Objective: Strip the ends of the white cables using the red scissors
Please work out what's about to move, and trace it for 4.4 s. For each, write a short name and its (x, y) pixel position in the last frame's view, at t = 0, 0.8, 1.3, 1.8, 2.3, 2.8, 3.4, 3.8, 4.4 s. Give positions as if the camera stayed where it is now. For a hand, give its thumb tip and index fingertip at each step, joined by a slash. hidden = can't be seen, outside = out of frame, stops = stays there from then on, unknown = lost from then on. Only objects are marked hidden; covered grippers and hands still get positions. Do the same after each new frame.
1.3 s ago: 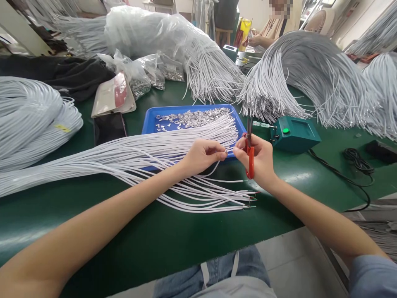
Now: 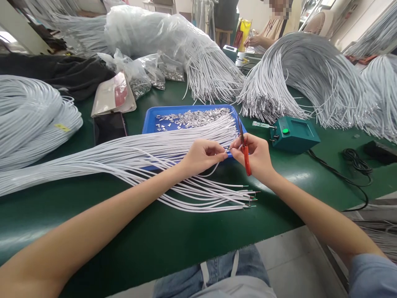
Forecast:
red-handled scissors: (245, 148) (244, 135) (246, 136) (244, 135) (248, 133) (249, 134) (254, 134) (254, 134) (247, 140)
white cable: (198, 175) (199, 175) (198, 187) (196, 184) hidden hidden hidden hidden hidden
white cable: hidden hidden hidden hidden hidden (190, 140) (189, 132) (214, 179) (198, 173)
left hand: (231, 155)/(225, 159) (229, 152)/(227, 159) (240, 185)/(239, 188) (227, 181)/(224, 187) (202, 144)/(197, 149) (195, 142)/(195, 147) (202, 131)/(198, 134) (250, 183)/(239, 192) (232, 155)/(226, 154)
right hand: (230, 151)/(235, 150) (239, 137)/(242, 138) (240, 135)/(244, 138) (239, 135)/(245, 140) (242, 132)/(246, 137) (242, 133)/(247, 138) (246, 131)/(250, 135) (243, 129)/(249, 135) (231, 143)/(237, 147)

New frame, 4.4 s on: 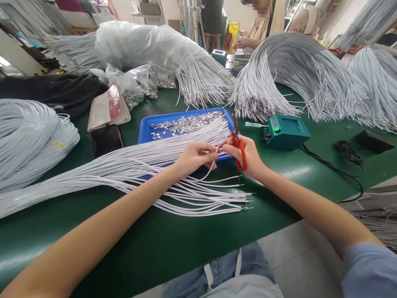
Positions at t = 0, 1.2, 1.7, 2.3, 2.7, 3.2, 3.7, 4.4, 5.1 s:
red-handled scissors: (238, 143) (228, 149) (226, 151) (229, 150) (242, 142) (239, 147) (238, 149) (238, 155) (239, 157)
left hand: (225, 158)/(220, 157) (216, 146)/(213, 149) (218, 153)/(217, 154) (215, 146)/(212, 150) (222, 157)/(219, 153) (225, 162)/(222, 164) (227, 165)/(221, 165) (224, 164)/(217, 163) (224, 164)/(219, 164)
right hand: (222, 147)/(229, 150) (219, 153)/(226, 152) (220, 158)/(225, 155) (222, 154)/(229, 155) (226, 145)/(232, 144) (220, 154)/(230, 152) (219, 157)/(230, 153) (224, 156)/(230, 157) (224, 158)/(230, 158)

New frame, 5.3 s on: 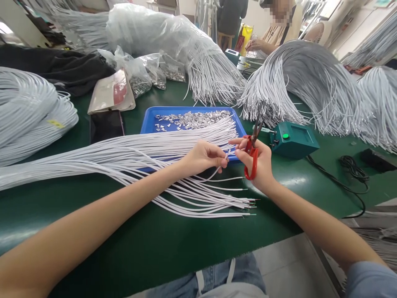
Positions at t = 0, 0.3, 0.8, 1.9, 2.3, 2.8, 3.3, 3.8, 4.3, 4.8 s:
red-handled scissors: (252, 151) (249, 150) (248, 152) (250, 138) (253, 137) (251, 137) (257, 137) (252, 145) (248, 148) (247, 150)
white cable: (200, 180) (200, 181) (199, 182) (198, 178) (199, 190) hidden hidden hidden hidden hidden
white cable: hidden hidden hidden hidden hidden (183, 147) (196, 153) (198, 180) (200, 183) (200, 184)
left hand: (232, 165)/(227, 166) (234, 164)/(227, 169) (233, 163)/(227, 168) (229, 161)/(228, 163) (236, 190)/(233, 193) (191, 150)/(192, 156) (229, 152)/(222, 162) (228, 148)/(224, 151) (232, 160)/(227, 163) (233, 157)/(227, 164)
right hand: (236, 151)/(241, 152) (233, 156)/(238, 154) (231, 156)/(239, 155) (245, 140)/(244, 138) (246, 133)/(249, 137) (245, 134)/(248, 138) (252, 129)/(252, 133) (235, 141)/(238, 143) (230, 151)/(236, 151) (230, 151)/(236, 152)

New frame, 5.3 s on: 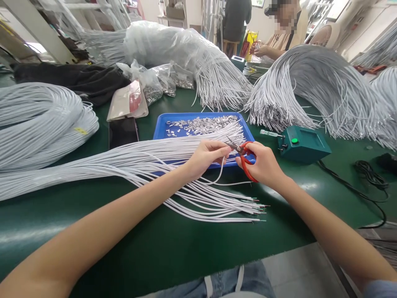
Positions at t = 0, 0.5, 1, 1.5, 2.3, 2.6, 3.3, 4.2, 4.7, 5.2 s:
red-handled scissors: (242, 154) (241, 157) (242, 160) (258, 152) (253, 161) (253, 159) (254, 158) (258, 154) stops
white cable: (206, 184) (205, 184) (205, 183) (207, 182) (203, 194) (204, 195) (206, 190) (210, 188) stops
left hand: (234, 150)/(231, 156) (235, 154)/(233, 157) (234, 155)/(233, 159) (236, 163)/(230, 161) (234, 169)/(230, 173) (234, 169)/(230, 173) (236, 172)/(231, 171) (243, 169)/(231, 170) (243, 171)/(236, 172) (240, 166)/(233, 169)
right hand: (236, 158)/(242, 158) (235, 161)/(239, 159) (237, 163)/(240, 165) (245, 149)/(249, 150) (230, 166)/(241, 162) (231, 165)/(241, 161) (232, 163)/(242, 162) (242, 153)/(246, 155) (235, 161)/(241, 159) (235, 157)/(243, 156)

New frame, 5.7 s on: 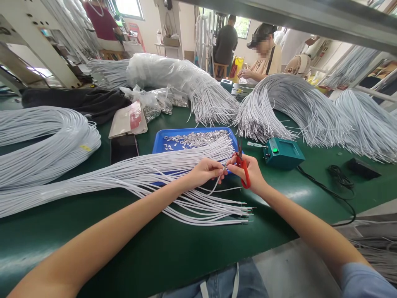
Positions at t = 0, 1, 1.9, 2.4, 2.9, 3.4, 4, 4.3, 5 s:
red-handled scissors: (242, 164) (243, 162) (252, 151) (251, 151) (254, 151) (253, 150) (245, 159) (245, 161) (245, 164)
white cable: hidden hidden hidden hidden (184, 161) (214, 199) (210, 190) (210, 193) (207, 193)
left hand: (230, 173)/(225, 177) (225, 165)/(223, 171) (220, 184)/(220, 187) (187, 167)/(192, 170) (191, 165)/(198, 165) (247, 207)/(242, 212) (230, 166)/(226, 169) (231, 171)/(227, 174) (231, 170)/(229, 175)
right hand: (225, 168)/(232, 167) (226, 166)/(234, 165) (241, 146)/(245, 151) (241, 147)/(245, 151) (241, 146)/(245, 151) (242, 145)/(245, 150) (231, 158)/(235, 160) (231, 163)/(235, 162) (231, 164)/(236, 167)

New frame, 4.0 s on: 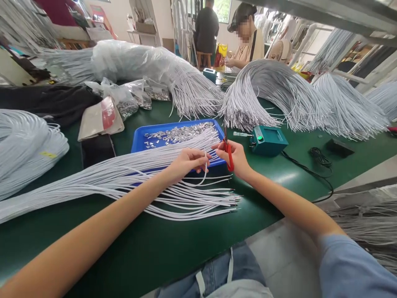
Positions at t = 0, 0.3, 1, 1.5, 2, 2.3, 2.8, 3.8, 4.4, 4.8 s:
red-handled scissors: (228, 150) (228, 152) (228, 155) (230, 155) (230, 154) (229, 155) (228, 155) (223, 152) (221, 156) (220, 160)
left hand: (212, 159)/(210, 162) (213, 163)/(211, 167) (213, 162)/(213, 167) (210, 161)/(211, 165) (212, 162)/(208, 167) (213, 166)/(208, 169) (214, 169)/(207, 171) (210, 162)/(211, 164) stops
right hand: (213, 150)/(218, 151) (214, 155)/(218, 154) (213, 156)/(219, 158) (216, 157)/(219, 160) (216, 155)/(220, 158) (214, 157)/(219, 159) (215, 155)/(219, 157) (215, 158)/(221, 155) (218, 162)/(223, 160) (217, 165)/(219, 163)

